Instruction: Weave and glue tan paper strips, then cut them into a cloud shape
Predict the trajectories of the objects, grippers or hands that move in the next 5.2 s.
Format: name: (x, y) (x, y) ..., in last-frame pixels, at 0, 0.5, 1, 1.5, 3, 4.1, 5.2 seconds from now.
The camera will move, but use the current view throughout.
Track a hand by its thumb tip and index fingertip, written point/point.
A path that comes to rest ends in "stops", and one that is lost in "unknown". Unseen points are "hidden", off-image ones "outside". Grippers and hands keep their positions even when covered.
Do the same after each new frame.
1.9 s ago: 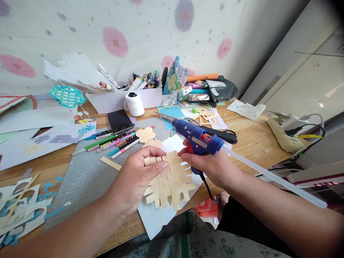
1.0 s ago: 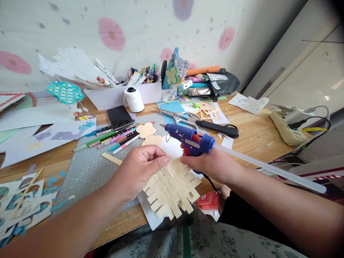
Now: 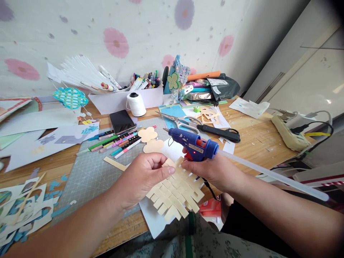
woven tan paper mat: (175, 189) (176, 189) (180, 192) (180, 197) (178, 189) (178, 187) (179, 192)
left hand: (177, 169)/(170, 176) (179, 172)/(175, 175) (181, 175)/(177, 176) (177, 165)/(169, 183) (179, 170)/(175, 172) (178, 168)/(170, 175) (180, 170)/(174, 173)

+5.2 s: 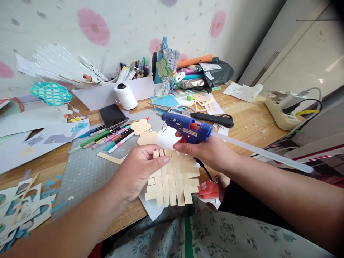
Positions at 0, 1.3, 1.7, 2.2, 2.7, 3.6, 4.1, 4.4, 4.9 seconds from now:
woven tan paper mat: (172, 178) (170, 177) (169, 179) (170, 183) (169, 185) (173, 182) (168, 163) (169, 156) (169, 154)
blue hot glue gun: (188, 128) (185, 134) (184, 135) (184, 131) (182, 134) (187, 131) (199, 126) stops
left hand: (172, 158)/(167, 161) (168, 154)/(161, 162) (168, 153)/(163, 161) (168, 155)/(158, 166) (167, 162)/(157, 171) (169, 157)/(159, 167) (162, 145)/(159, 155) (163, 146)/(161, 144) (157, 146)/(153, 142)
right hand: (175, 147)/(179, 139) (178, 153)/(181, 143) (177, 155)/(179, 145) (174, 153)/(177, 143) (174, 155)/(179, 145) (181, 153)/(184, 144) (183, 144)/(188, 135) (187, 143)/(189, 134) (185, 141)/(188, 134)

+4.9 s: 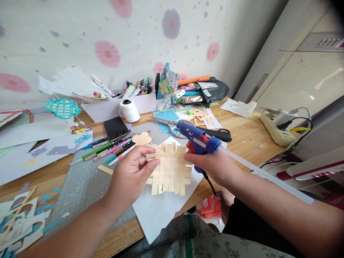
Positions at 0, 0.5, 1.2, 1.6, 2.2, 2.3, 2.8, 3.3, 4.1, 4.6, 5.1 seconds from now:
woven tan paper mat: (169, 168) (168, 171) (164, 182) (164, 181) (165, 183) (165, 183) (164, 183) (163, 178) (157, 156) (155, 158) (160, 161)
blue hot glue gun: (199, 139) (194, 141) (195, 148) (203, 152) (203, 152) (203, 152) (203, 152) (203, 152) (199, 153) (235, 168) (222, 168)
left hand: (158, 160)/(154, 156) (160, 159)/(154, 158) (160, 195)/(163, 171) (154, 197)/(159, 174) (156, 196)/(162, 178) (157, 195)/(162, 178) (154, 198)/(158, 175) (158, 179)/(153, 156) (149, 159)/(157, 157) (144, 164)/(153, 160) (147, 169)/(157, 163)
right hand: (185, 155)/(188, 148) (183, 156)/(186, 150) (203, 152)/(196, 144) (179, 183)/(173, 177) (174, 192)/(169, 181) (174, 192)/(169, 182) (173, 170)/(168, 163) (169, 161)/(157, 154) (210, 154)/(198, 146) (212, 180)/(210, 177) (207, 180)/(206, 180)

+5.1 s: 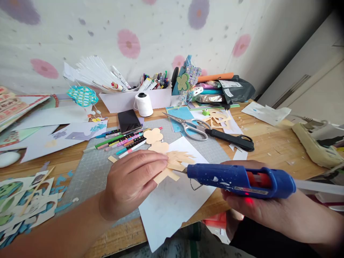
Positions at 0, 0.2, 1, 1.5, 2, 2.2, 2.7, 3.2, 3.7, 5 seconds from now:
woven tan paper mat: (172, 163) (172, 165) (168, 164) (172, 172) (176, 180) (176, 185) (176, 186) (168, 172) (167, 165) (169, 166)
blue hot glue gun: (241, 181) (240, 180) (233, 179) (250, 169) (222, 160) (219, 161) (220, 161) (244, 170) (230, 187) (232, 188)
left hand: (157, 170)/(170, 166) (160, 170)/(171, 168) (159, 167)/(172, 169) (165, 164)/(163, 158) (170, 167)/(168, 164) (172, 177)/(172, 172) (171, 177)/(169, 181) (159, 165)/(163, 171) (159, 163)/(165, 164) (155, 170)/(168, 167)
right hand: (227, 195)/(226, 195) (224, 195)/(232, 205) (230, 199)/(237, 204) (232, 187)/(226, 186) (194, 176)/(199, 164) (195, 177)/(198, 166) (196, 180)/(199, 166) (213, 183)/(213, 178) (222, 200)/(226, 206) (221, 198)/(231, 205)

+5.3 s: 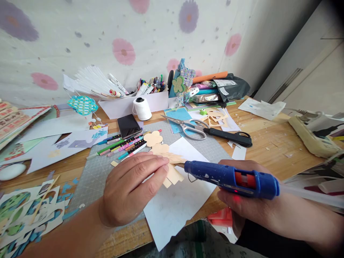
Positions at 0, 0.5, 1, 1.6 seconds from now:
woven tan paper mat: (170, 167) (169, 163) (177, 180) (160, 174)
blue hot glue gun: (232, 180) (241, 176) (206, 147) (199, 141)
left hand: (160, 173)/(172, 175) (156, 170)/(169, 169) (170, 165)/(163, 174) (159, 161)/(153, 163)
right hand: (222, 192)/(225, 196) (233, 196)/(230, 195) (185, 170)/(199, 156) (189, 154)/(193, 149)

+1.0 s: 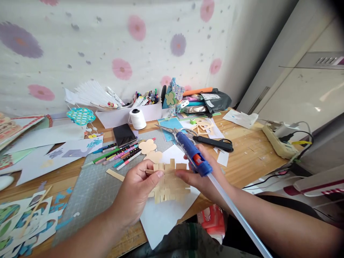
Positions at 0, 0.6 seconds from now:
woven tan paper mat: (169, 181) (154, 177)
left hand: (163, 168)/(157, 176) (153, 165)/(148, 168)
right hand: (175, 172)/(187, 160) (180, 159)/(183, 155)

